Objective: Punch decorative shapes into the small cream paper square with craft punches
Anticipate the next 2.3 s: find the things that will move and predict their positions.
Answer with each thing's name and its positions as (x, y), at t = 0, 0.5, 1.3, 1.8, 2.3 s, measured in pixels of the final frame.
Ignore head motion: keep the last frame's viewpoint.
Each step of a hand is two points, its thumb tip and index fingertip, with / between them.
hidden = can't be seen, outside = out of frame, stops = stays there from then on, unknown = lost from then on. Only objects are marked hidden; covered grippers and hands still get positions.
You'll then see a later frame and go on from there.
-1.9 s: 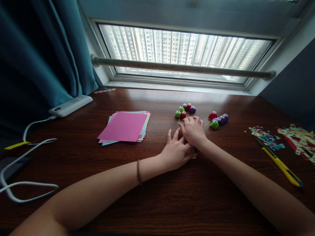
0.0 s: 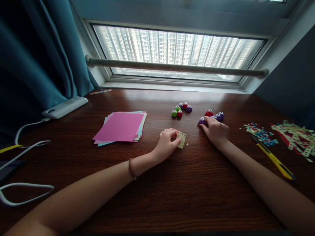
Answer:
left hand: (181, 138)/(179, 141) (180, 137)/(178, 140) (181, 138)/(179, 142) (182, 140)/(182, 142) (182, 142)/(180, 128)
right hand: (202, 124)/(205, 118) (188, 145)/(188, 144) (246, 116)/(248, 118) (236, 115)/(237, 115) (209, 123)/(212, 125)

